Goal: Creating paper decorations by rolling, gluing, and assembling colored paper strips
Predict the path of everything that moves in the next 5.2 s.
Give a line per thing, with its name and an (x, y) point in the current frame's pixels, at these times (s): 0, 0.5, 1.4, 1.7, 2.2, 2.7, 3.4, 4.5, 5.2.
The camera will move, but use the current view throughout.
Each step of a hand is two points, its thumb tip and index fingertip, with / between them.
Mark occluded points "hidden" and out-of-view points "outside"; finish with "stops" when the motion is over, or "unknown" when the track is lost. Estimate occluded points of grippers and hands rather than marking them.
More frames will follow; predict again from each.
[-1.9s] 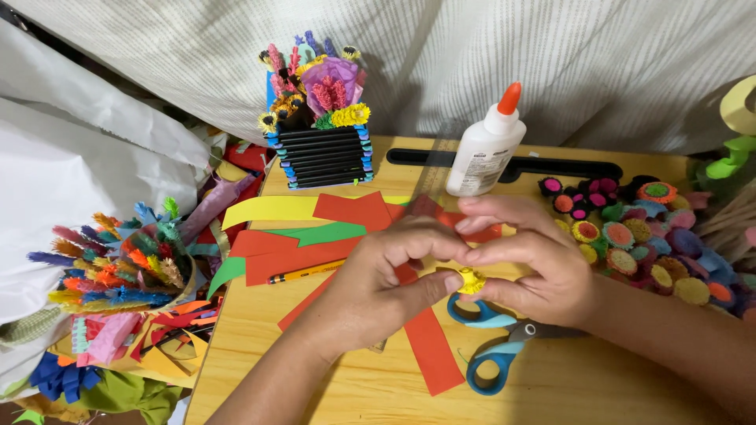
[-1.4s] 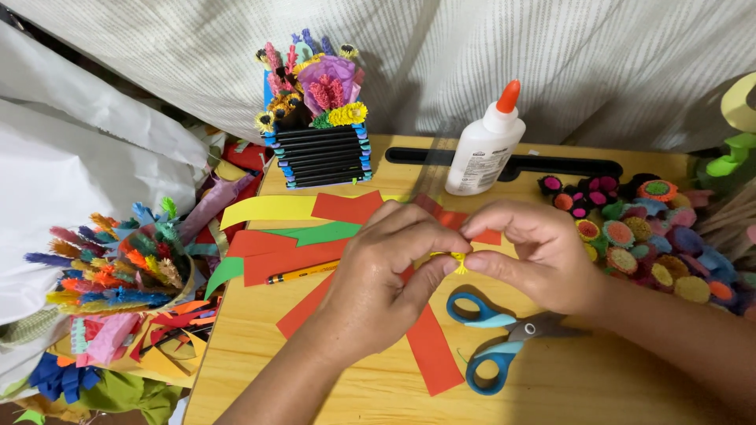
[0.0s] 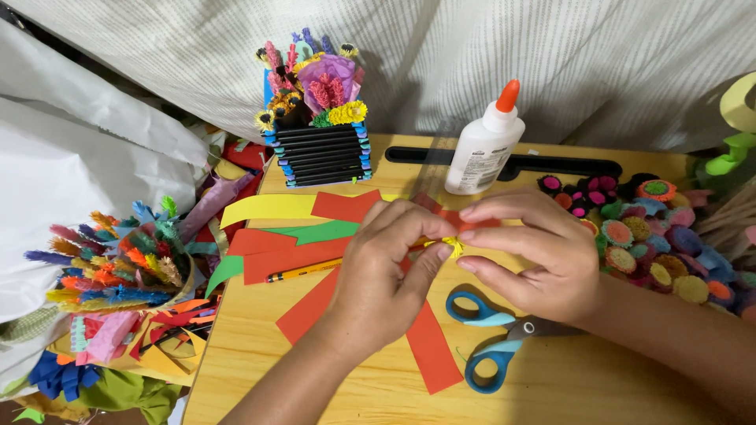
small yellow rolled paper flower: (454, 247) (464, 265) (464, 258) (464, 259) (463, 250) (471, 247) (469, 239) (473, 243) (498, 225)
left hand: (449, 245)/(451, 238) (460, 258)/(447, 253) (453, 252)/(448, 257) (452, 253)/(447, 257) (447, 244)/(440, 252) (449, 251)/(452, 246) (446, 239)/(443, 245) (454, 249)/(454, 246) (440, 222)/(444, 204)
right hand: (455, 258)/(465, 235) (459, 257)/(453, 249) (464, 251)/(465, 241) (461, 259)/(460, 246) (466, 278)/(468, 227) (467, 260)/(474, 225) (470, 251)/(477, 204) (465, 253)/(476, 229) (495, 227)/(509, 212)

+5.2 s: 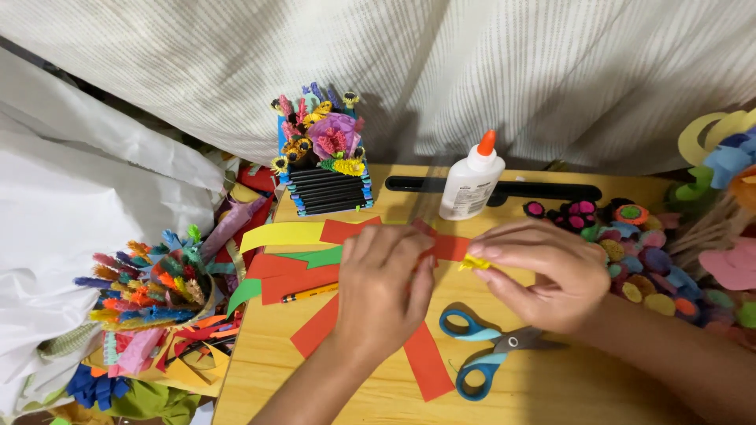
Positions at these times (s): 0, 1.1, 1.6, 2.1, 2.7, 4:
small yellow rolled paper flower: (475, 262) (550, 243) (516, 245) (512, 242) (513, 243) (526, 243)
white glue bottle with orange tip: (470, 184) (511, 145) (422, 101) (443, 110) stops
left hand: (428, 258)/(431, 243) (477, 156)/(482, 139) (448, 119)/(433, 84) (474, 133)/(457, 95) (484, 139)/(465, 102) (482, 141)/(461, 101)
right hand: (473, 263)/(483, 252) (572, 261)/(572, 259) (532, 264)/(534, 266) (528, 259)/(527, 260) (529, 260)/(525, 261) (526, 256)/(539, 256)

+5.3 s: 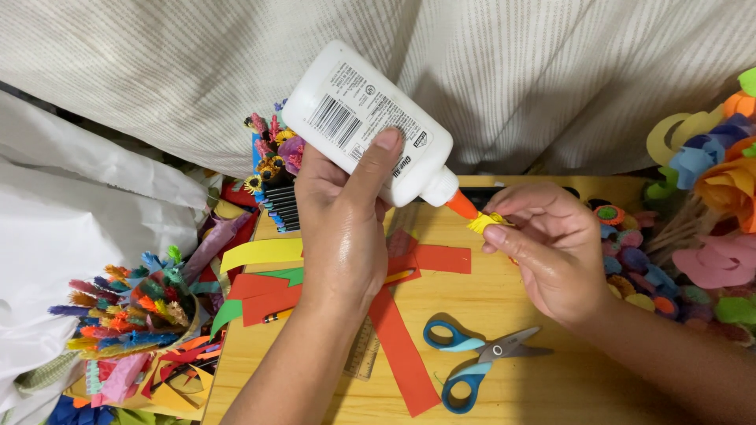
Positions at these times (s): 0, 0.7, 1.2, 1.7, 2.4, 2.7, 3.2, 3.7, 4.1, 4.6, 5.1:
small yellow rolled paper flower: (486, 222) (487, 228) (488, 231) (529, 222) (542, 209) (540, 209) (537, 211) (518, 216) (508, 216) (510, 204) (509, 214)
white glue bottle with orange tip: (371, 126) (379, 124) (385, 114) (459, 131) (468, 185) (478, 186) (420, 152) (379, 172) stops
left hand: (391, 136)/(374, 114) (403, 141)/(381, 117) (420, 146)/(386, 104) (454, 177)/(438, 124) (468, 220)/(479, 189) (477, 225)/(489, 194) (408, 200)/(424, 182) (394, 204)/(397, 179) (408, 208)/(412, 189) (449, 205)/(442, 211) (490, 216)/(490, 213)
right hand: (490, 235)/(504, 213) (487, 239)/(507, 214) (488, 242)/(516, 219) (531, 231)/(566, 212) (543, 218)/(582, 197) (537, 216)/(575, 198) (535, 218)/(569, 202) (517, 227)/(546, 202) (510, 228)/(538, 204) (512, 213)/(532, 190) (506, 224)/(526, 200)

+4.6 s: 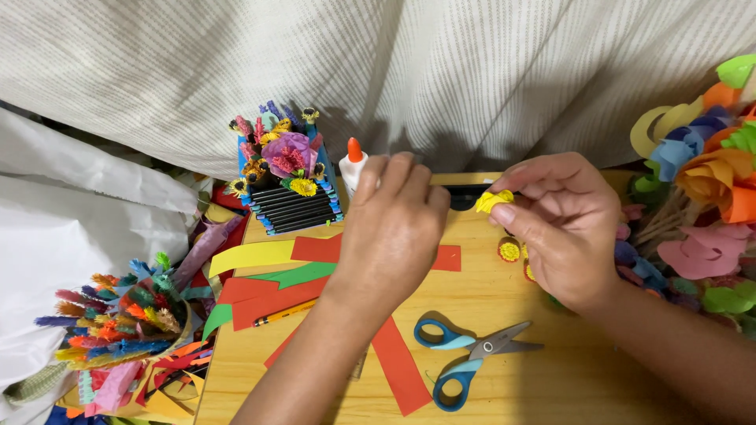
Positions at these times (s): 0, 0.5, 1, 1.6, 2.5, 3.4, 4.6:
small yellow rolled paper flower: (494, 201) (491, 211) (494, 210) (494, 214) (491, 219) (495, 211) (495, 205)
left hand: (433, 203)/(427, 209) (471, 214)/(470, 210) (476, 213)/(471, 209) (491, 228)/(491, 212) (482, 224)/(493, 211) (484, 222)/(496, 200) (491, 218)/(481, 197)
right hand: (496, 210)/(515, 185) (489, 221)/(508, 196) (494, 224)/(521, 197) (498, 224)/(532, 189) (494, 222)/(516, 204) (492, 220)/(526, 197) (499, 213)/(512, 192)

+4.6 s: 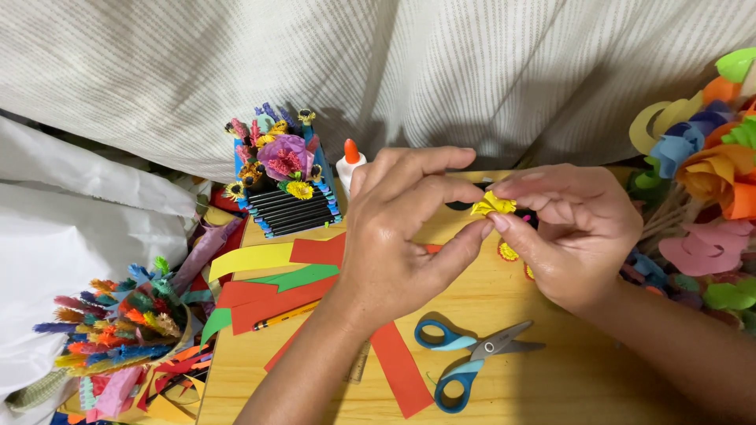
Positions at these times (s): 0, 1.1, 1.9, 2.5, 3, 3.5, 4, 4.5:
small yellow rolled paper flower: (493, 205) (492, 205) (495, 208) (490, 208) (486, 203) (489, 207) (476, 213) (466, 213)
left hand: (489, 220)/(478, 198) (473, 211)/(473, 204) (469, 200)/(467, 214) (472, 196)/(469, 204) (473, 194)/(463, 204) (474, 198)/(472, 207) (461, 209)/(467, 176) (465, 212)/(459, 176)
right hand: (497, 213)/(510, 191) (486, 215)/(514, 189) (490, 220)/(525, 186) (488, 218)/(525, 174) (488, 212)/(531, 148) (486, 226)/(530, 152) (485, 219)/(507, 151) (475, 215)/(472, 209)

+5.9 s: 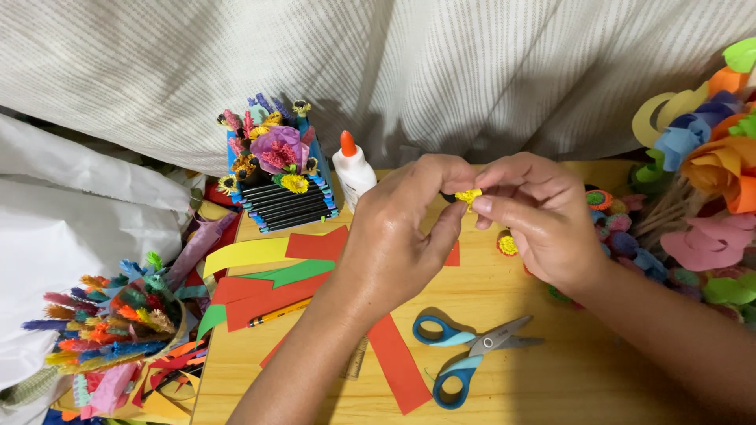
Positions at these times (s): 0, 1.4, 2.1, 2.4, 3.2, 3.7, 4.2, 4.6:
small yellow rolled paper flower: (468, 197) (455, 206) (414, 251) (410, 254) (410, 260) stops
left hand: (456, 205)/(471, 178) (437, 175)/(439, 167) (419, 221)/(416, 225) (387, 237)/(387, 258) (384, 240)/(387, 260) (412, 270)/(413, 251) stops
right hand: (478, 204)/(484, 185) (469, 202)/(465, 193) (428, 252)/(421, 239) (423, 257)/(418, 243) (425, 261)/(419, 250) (420, 267)/(418, 251) stops

